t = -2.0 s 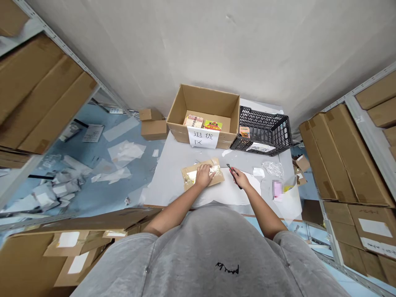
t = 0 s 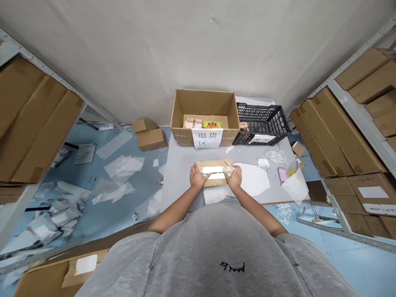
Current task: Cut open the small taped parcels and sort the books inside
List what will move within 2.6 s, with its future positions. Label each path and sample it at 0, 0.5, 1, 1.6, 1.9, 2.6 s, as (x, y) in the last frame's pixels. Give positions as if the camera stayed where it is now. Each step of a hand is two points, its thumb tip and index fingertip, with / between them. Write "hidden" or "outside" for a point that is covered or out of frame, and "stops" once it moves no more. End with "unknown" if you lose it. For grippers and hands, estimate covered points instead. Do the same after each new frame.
left hand: (210, 172)/(196, 162) (206, 173)/(199, 165) (203, 166)/(203, 157) (202, 160)/(203, 159) (201, 159)/(203, 160) (208, 176)/(201, 159)
right hand: (226, 171)/(233, 165) (226, 171)/(232, 167) (224, 165)/(224, 154) (223, 169)/(223, 156) (224, 184)/(223, 168) (222, 178)/(226, 163)

